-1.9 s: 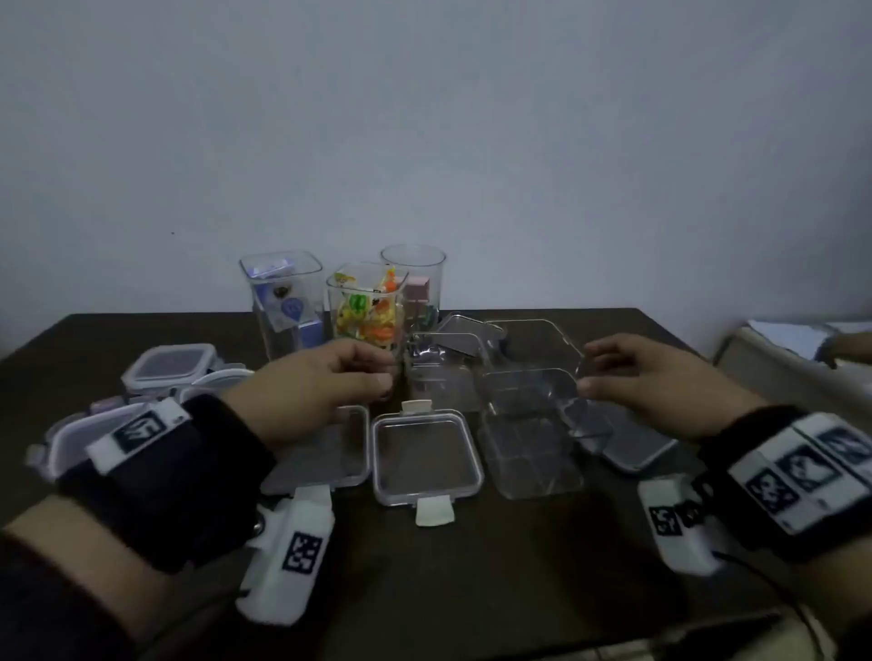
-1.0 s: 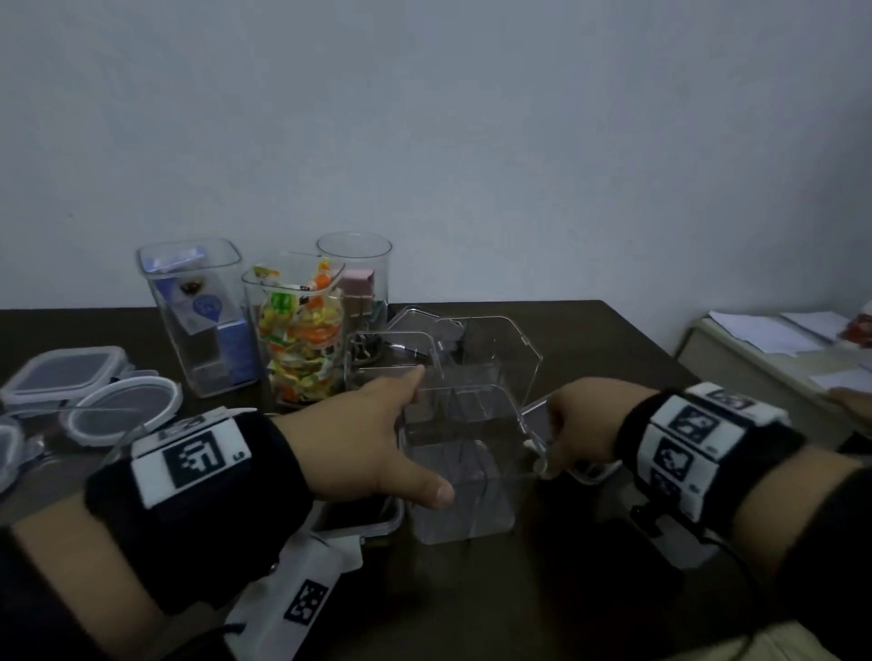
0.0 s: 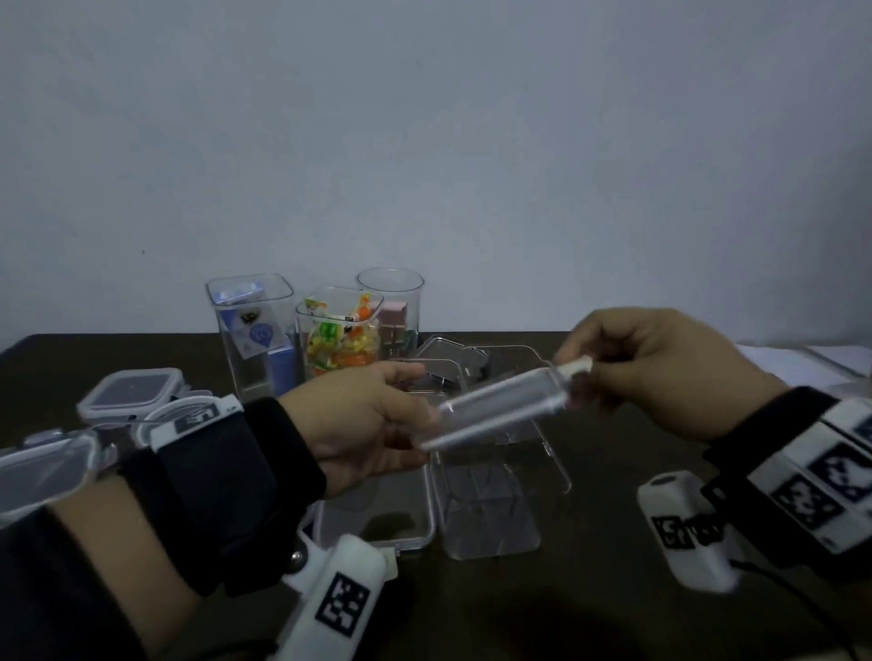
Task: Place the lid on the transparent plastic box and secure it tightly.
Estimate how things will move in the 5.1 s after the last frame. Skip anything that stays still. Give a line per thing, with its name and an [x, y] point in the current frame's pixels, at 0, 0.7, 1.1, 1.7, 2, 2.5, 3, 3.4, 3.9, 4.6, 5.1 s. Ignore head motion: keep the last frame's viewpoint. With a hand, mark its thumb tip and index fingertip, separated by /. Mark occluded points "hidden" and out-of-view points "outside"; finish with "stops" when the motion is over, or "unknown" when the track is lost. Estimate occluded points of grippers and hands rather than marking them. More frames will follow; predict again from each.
clear square lid with white tabs: [493, 408] [477, 468] [492, 442] [500, 455] [498, 450] stops
left hand: [435, 423]/[440, 371] [436, 453]/[439, 394] [454, 421]/[446, 391] [441, 459]/[464, 431] [442, 454]/[461, 424] [444, 412]/[470, 390] [446, 418]/[448, 385] [471, 451]/[470, 381] [470, 455]/[471, 401] [471, 453]/[471, 394] [469, 457]/[476, 386]
right hand: [572, 373]/[561, 372] [521, 441]/[549, 439] [546, 445]/[546, 431] [553, 453]/[534, 440] [548, 451]/[531, 436] [515, 442]/[518, 401] [516, 449]/[518, 396] [500, 471]/[500, 402] [504, 478]/[499, 389] [502, 465]/[510, 404] [505, 471]/[512, 415]

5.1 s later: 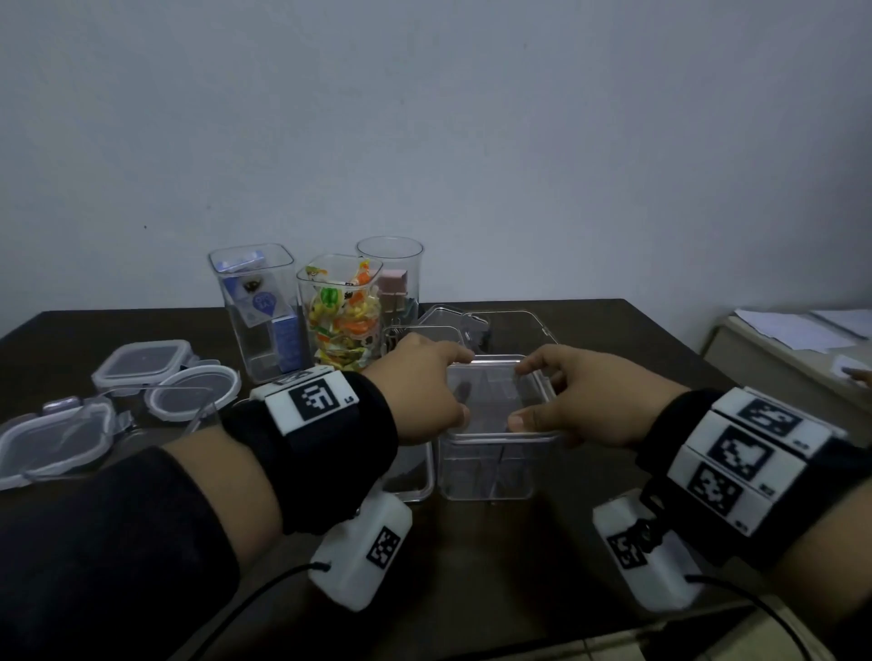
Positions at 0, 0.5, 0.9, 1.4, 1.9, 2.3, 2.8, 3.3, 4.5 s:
left hand: [468, 412]/[475, 347] [472, 410]/[468, 366] [471, 411]/[477, 352] [467, 416]/[462, 339] [465, 400]/[458, 378] [456, 403]/[449, 397] [448, 406]/[442, 395] [475, 418]/[451, 350] [468, 413]/[466, 365]
right hand: [502, 424]/[510, 373] [504, 421]/[511, 367] [503, 424]/[512, 366] [518, 420]/[512, 379] [537, 410]/[519, 366] [533, 398]/[532, 404] [525, 394]/[534, 400] [515, 412]/[522, 367] [507, 419]/[511, 375]

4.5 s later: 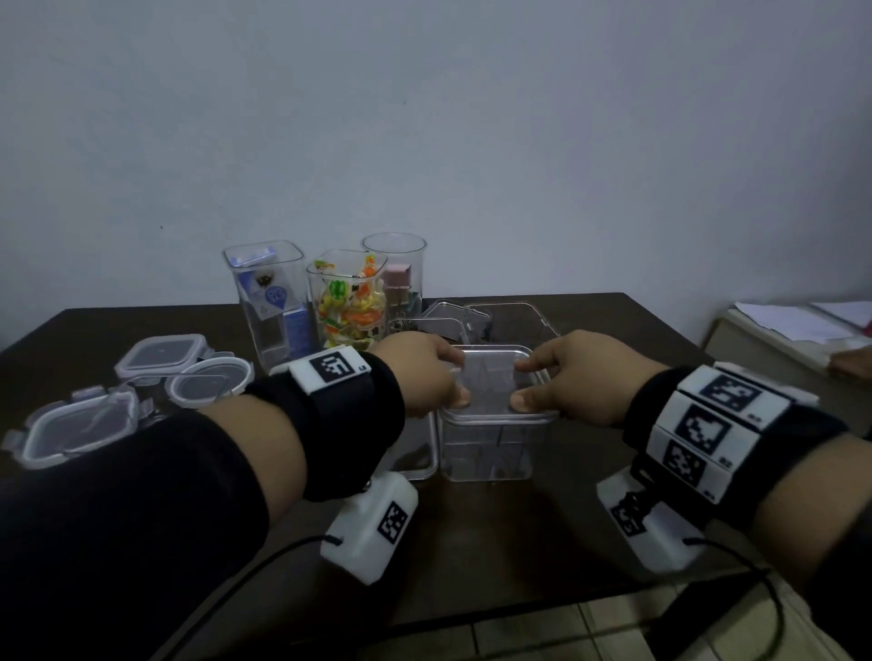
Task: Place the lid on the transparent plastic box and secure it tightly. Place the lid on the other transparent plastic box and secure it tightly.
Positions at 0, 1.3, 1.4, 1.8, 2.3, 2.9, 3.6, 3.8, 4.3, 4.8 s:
clear square lid with white tabs: [495, 384] [621, 358] [632, 356] stops
short clear square plastic box: [432, 334] [432, 334] [432, 334] [419, 380] [422, 382] [417, 389] [401, 427] stops
clear square lid with white tabs: [406, 447] [406, 447] [406, 447] [399, 469] [446, 474] [491, 465] [454, 387] [413, 405] stops
left hand: [469, 396]/[467, 352] [406, 412]/[392, 381] [401, 407]/[388, 379] [397, 404]/[394, 347] [389, 417]/[397, 373] [413, 418]/[386, 333] [369, 423]/[374, 381] [369, 355]/[361, 357] [367, 397]/[368, 382] [373, 399]/[374, 383]
right hand: [506, 400]/[510, 361] [450, 375]/[434, 340] [414, 391]/[401, 335] [428, 413]/[399, 369] [465, 478]/[445, 441] [446, 511]/[473, 415] [438, 434]/[424, 326] [402, 454]/[385, 352] [426, 393]/[452, 353] [450, 406]/[442, 380]

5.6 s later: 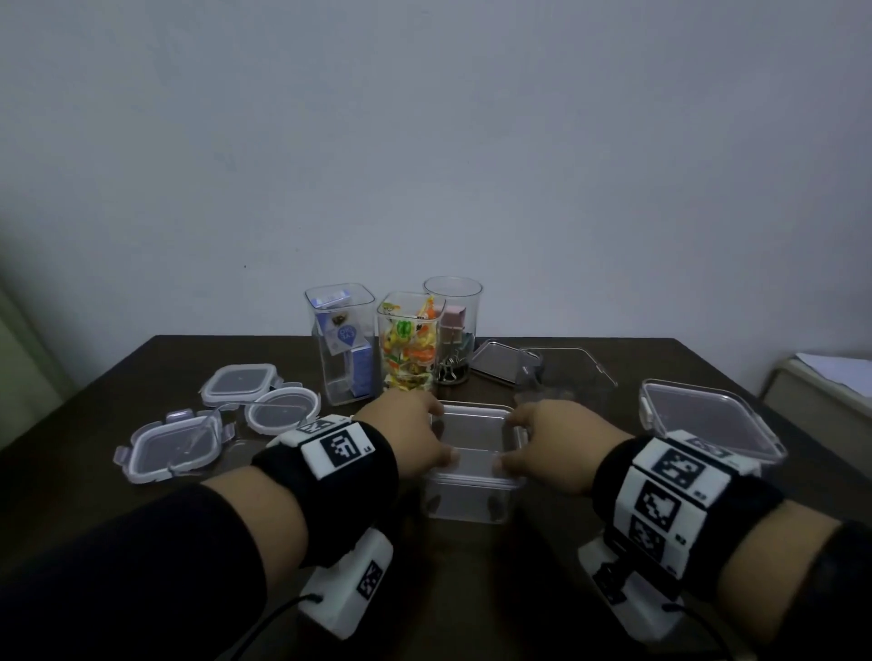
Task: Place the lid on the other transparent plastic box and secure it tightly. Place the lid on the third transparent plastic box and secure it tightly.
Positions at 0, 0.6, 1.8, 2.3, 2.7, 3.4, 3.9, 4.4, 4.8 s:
short clear square plastic box: [470, 472] [470, 472] [609, 493] [668, 494] stops
clear square lid with white tabs: [474, 443] [474, 447] [612, 463] [670, 471] stops
tall clear square plastic box: [563, 377] [563, 377] [563, 377] [563, 377] [539, 393] [507, 409] [466, 438] stops
clear square lid with dark tabs: [503, 363] [503, 363] [503, 363] [503, 363] [503, 363] [503, 363] [490, 356] [481, 356] [525, 338]
left hand: [461, 451]/[447, 410] [461, 455]/[455, 416] [512, 494]/[482, 425] [463, 494]/[440, 430] [465, 483]/[444, 419] [535, 406]/[496, 342] [482, 432]/[458, 361] [478, 432]/[457, 353] [481, 434]/[460, 353]
right hand: [491, 462]/[502, 434] [492, 468]/[499, 442] [600, 491]/[598, 430] [633, 438]/[625, 407] [515, 412]/[513, 386] [531, 303]/[528, 295] [498, 370]/[499, 362] [467, 383]/[487, 356] [495, 342]/[521, 297]

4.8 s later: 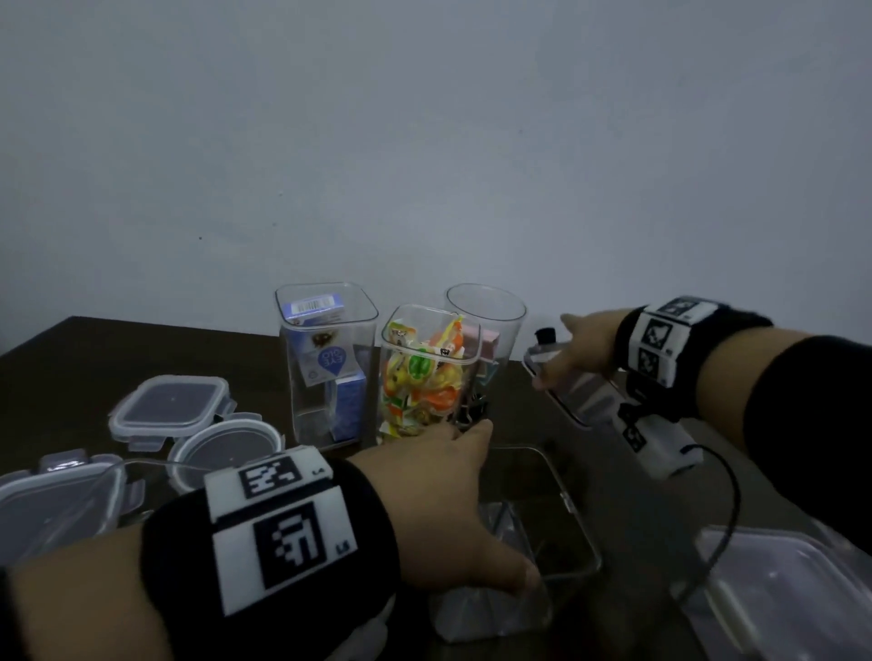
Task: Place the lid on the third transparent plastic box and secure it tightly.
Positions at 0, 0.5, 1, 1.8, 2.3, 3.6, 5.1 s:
tall clear square plastic box: [507, 542] [507, 542] [507, 542] [507, 542] [498, 571] [498, 591] [486, 591]
clear square lid with dark tabs: [575, 382] [624, 419] [537, 558] [508, 529] [518, 541] [524, 585] [511, 581]
left hand: [544, 575]/[500, 408] [565, 413]/[490, 392] [467, 502]/[444, 476] [449, 506]/[440, 499] [453, 502]/[442, 490] [468, 558]/[449, 470] [478, 545]/[470, 498]
right hand: [536, 383]/[568, 321] [575, 452]/[555, 267] [523, 625]/[443, 387] [565, 504]/[520, 443] [554, 492]/[528, 476] [550, 557]/[541, 473] [509, 575]/[507, 503]

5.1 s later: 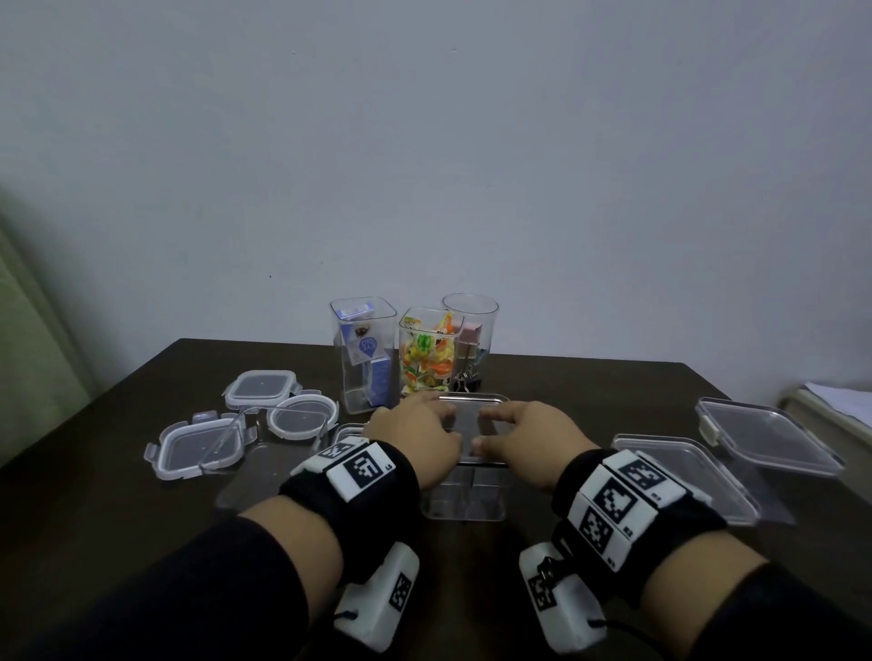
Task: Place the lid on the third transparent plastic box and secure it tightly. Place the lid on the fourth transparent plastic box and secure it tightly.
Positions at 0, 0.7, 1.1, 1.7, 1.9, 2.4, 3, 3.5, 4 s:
tall clear square plastic box: [466, 463] [466, 463] [466, 463] [466, 463] [463, 466] [528, 427] [544, 394] stops
clear square lid with dark tabs: [467, 428] [469, 429] [468, 429] [465, 431] [462, 433] [528, 395] [547, 384] stops
short clear square plastic box: [262, 470] [262, 470] [262, 470] [262, 470] [262, 470] [262, 470] [298, 471] [330, 471] [326, 471]
clear square lid with white tabs: [347, 439] [347, 439] [347, 439] [347, 439] [347, 439] [347, 439] [373, 460] [443, 479] [444, 468]
left hand: [459, 434]/[457, 418] [465, 434]/[450, 404] [465, 434]/[448, 405] [460, 425]/[439, 383] [410, 423]/[401, 425] [430, 469]/[403, 454] [354, 454]/[338, 418] [395, 460]/[370, 411] [358, 442]/[334, 423]
right hand: [473, 441]/[477, 415] [470, 442]/[481, 401] [470, 446]/[476, 421] [469, 437]/[475, 399] [419, 453]/[417, 402] [501, 411]/[507, 400] [376, 486]/[382, 463] [400, 493]/[442, 458] [415, 483]/[442, 462]

